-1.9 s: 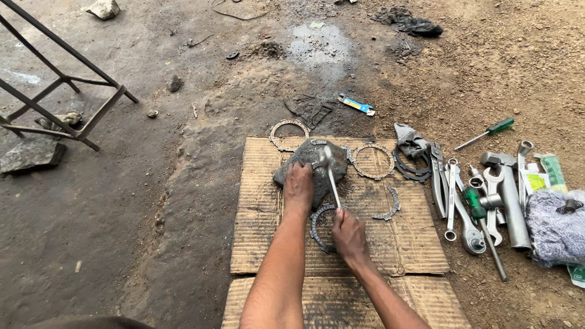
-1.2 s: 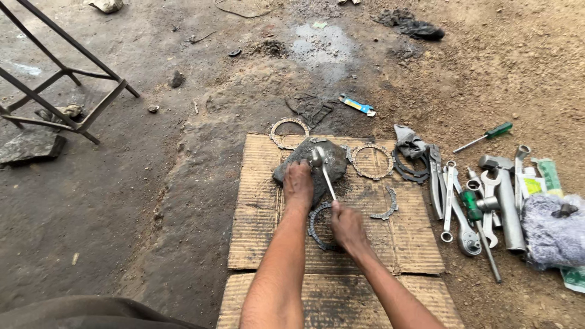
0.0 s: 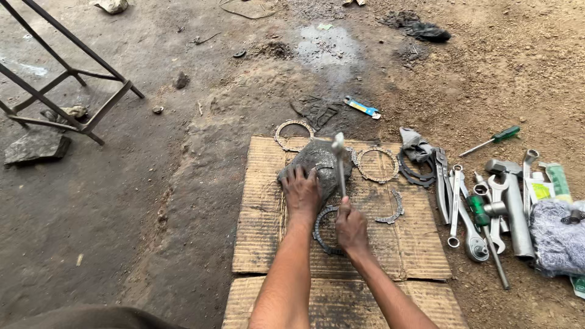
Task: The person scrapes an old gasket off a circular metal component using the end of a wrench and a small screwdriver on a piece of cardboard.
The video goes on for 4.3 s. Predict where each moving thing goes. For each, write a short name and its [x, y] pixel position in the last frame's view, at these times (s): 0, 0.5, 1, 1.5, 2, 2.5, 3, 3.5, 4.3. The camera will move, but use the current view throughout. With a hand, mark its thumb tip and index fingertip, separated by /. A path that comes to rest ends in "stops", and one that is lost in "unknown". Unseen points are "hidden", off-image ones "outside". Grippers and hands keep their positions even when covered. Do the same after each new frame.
large open-end wrench: [343, 184] [337, 192] [352, 175] [356, 171] [332, 192] [340, 185] [340, 167] [355, 159] [341, 194]
left hand: [312, 178]/[311, 180] [312, 185]/[315, 171] [312, 186]/[315, 171] [313, 186]/[316, 172] [311, 190]/[312, 171] [313, 186]/[313, 169] [315, 184]/[316, 171] [307, 187]/[315, 171] [316, 176]/[315, 171]
right hand: [346, 201]/[339, 223] [343, 197]/[344, 227] [352, 196]/[341, 221] [355, 188]/[342, 208] [338, 196]/[336, 222] [342, 195]/[336, 221] [348, 184]/[339, 205] [358, 175]/[345, 192] [349, 198]/[340, 221]

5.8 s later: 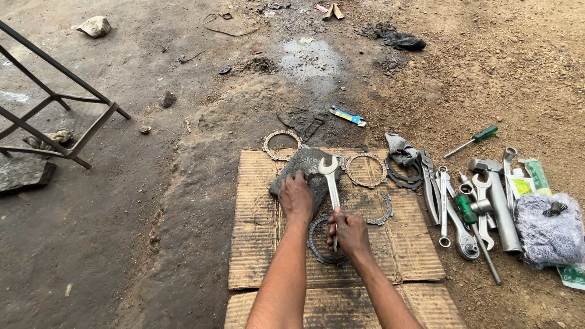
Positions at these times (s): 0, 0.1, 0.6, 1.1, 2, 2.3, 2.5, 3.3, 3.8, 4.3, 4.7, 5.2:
large open-end wrench: [335, 201] [333, 201] [347, 195] [333, 206] [348, 196] [340, 203] [334, 206] [351, 196] [350, 178] [342, 194] [348, 181] [342, 188]
left hand: [297, 187]/[300, 176] [297, 187]/[303, 180] [319, 196]/[309, 179] [318, 198]/[307, 179] [299, 199]/[303, 179] [304, 190]/[306, 178] [316, 194]/[306, 180] [310, 198]/[308, 181] [303, 209]/[308, 182] [295, 204]/[309, 180] [291, 202]/[310, 183] [294, 201]/[309, 185]
right hand: [337, 212]/[330, 224] [337, 213]/[330, 227] [351, 208]/[342, 219] [335, 218]/[331, 234] [349, 213]/[337, 225] [342, 222]/[333, 233] [335, 221]/[329, 239] [348, 210]/[342, 223] [358, 194]/[351, 200] [347, 203]/[355, 226] [355, 198]/[356, 202] [350, 198]/[360, 217]

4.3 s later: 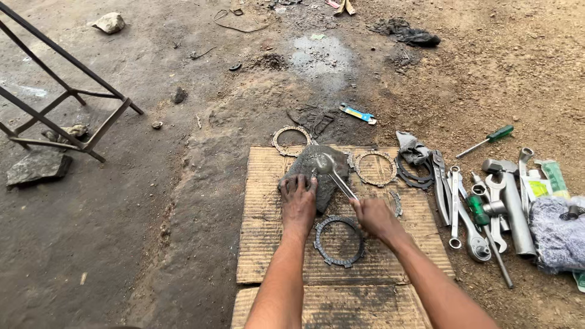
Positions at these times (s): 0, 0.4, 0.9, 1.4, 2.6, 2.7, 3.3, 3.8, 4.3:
large open-end wrench: [347, 190] [354, 177] [347, 184] [361, 195] [347, 207] [345, 208] [341, 201] stops
dark grey flat stone: [315, 175] [315, 175] [315, 175] [313, 172] [318, 182] [319, 182] [322, 186] [318, 181] [319, 181]
left hand: [300, 199]/[315, 176] [297, 198]/[316, 179] [300, 196]/[315, 181] [320, 193]/[310, 177] [324, 192]/[304, 180] [319, 188]/[304, 179] [312, 184]/[306, 169] [304, 178]/[306, 178] [313, 183]/[306, 180]
right hand: [353, 199]/[360, 222] [360, 193]/[362, 198] [355, 193]/[366, 213] [367, 207]/[370, 226] [351, 223]/[354, 230] [348, 222]/[355, 228] [346, 222]/[346, 218] [342, 216]/[343, 207] [345, 216]/[344, 210]

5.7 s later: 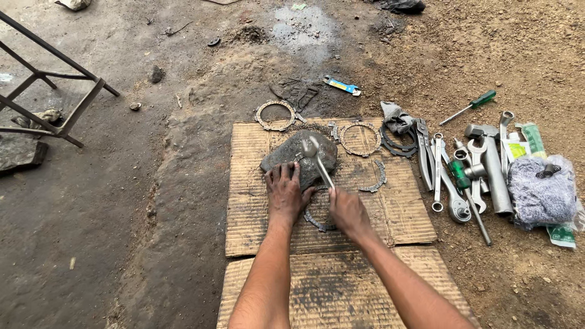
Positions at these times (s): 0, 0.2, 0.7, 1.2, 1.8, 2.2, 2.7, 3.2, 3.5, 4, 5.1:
large open-end wrench: [325, 175] [320, 176] [322, 180] [331, 165] [333, 166] [328, 171] [349, 178] [382, 174] [373, 175] stops
left hand: [314, 191]/[295, 163] [312, 190]/[299, 165] [313, 190]/[294, 167] [313, 191]/[293, 171] [315, 191]/[295, 168] [315, 190]/[296, 168] [299, 161]/[293, 160] [348, 168]/[347, 158] [328, 173]/[295, 143] [326, 183]/[294, 135] [307, 192]/[305, 146]
right hand: [332, 189]/[333, 201] [327, 189]/[332, 199] [328, 193]/[330, 204] [338, 178]/[339, 191] [335, 173]/[344, 182] [332, 179]/[343, 195] [352, 187]/[349, 204] [379, 179]/[367, 192] [364, 183]/[362, 198] [363, 183]/[360, 197] [371, 179]/[363, 194]

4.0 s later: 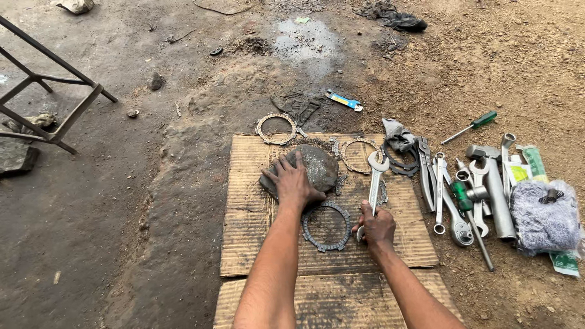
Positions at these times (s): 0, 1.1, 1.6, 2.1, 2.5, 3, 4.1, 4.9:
dark grey flat stone: [301, 174] [302, 181] [300, 187] stops
dark toothed clutch ring: [326, 227] [326, 227] [328, 229] [312, 193] [304, 179] [286, 164] [287, 158] [307, 182]
left hand: [326, 199]/[294, 149] [306, 209]/[305, 160] [310, 211]/[300, 211] [321, 190]/[320, 186] [309, 159]/[309, 153] [288, 153]/[282, 151] [292, 150]/[293, 160] [291, 183]/[275, 182]
right hand: [364, 201]/[361, 215] [372, 197]/[363, 212] [377, 199]/[362, 213] [377, 199]/[363, 212] [377, 200]/[363, 213] [377, 200]/[362, 213] [369, 203]/[363, 216] [370, 202]/[364, 215]

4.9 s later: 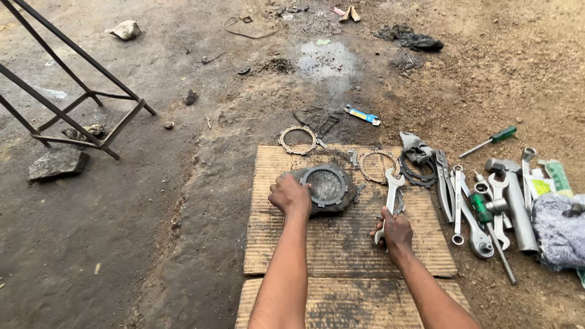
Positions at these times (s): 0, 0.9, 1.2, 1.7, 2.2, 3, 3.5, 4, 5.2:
large open-end wrench: [389, 204] [353, 204] [353, 205] [358, 206] [363, 182] [367, 178] [367, 158] [364, 187] [370, 192]
dark toothed clutch ring: [324, 186] [317, 184] [318, 187] [315, 186] [318, 183] [317, 181] [317, 181] [316, 180] [310, 182]
left hand: [308, 188]/[293, 187] [313, 185]/[300, 163] [329, 211]/[301, 172] [323, 201]/[299, 164] [322, 201]/[304, 165] [323, 199]/[304, 166] [322, 199]/[304, 166] [320, 199]/[303, 165] [321, 198]/[300, 164]
right hand: [385, 208]/[380, 220] [355, 212]/[363, 224] [354, 215]/[356, 226] [358, 209]/[358, 219] [361, 182]/[365, 188] [360, 184]/[376, 189] [362, 152]/[370, 172] [359, 184]/[366, 193] [357, 187]/[363, 198]

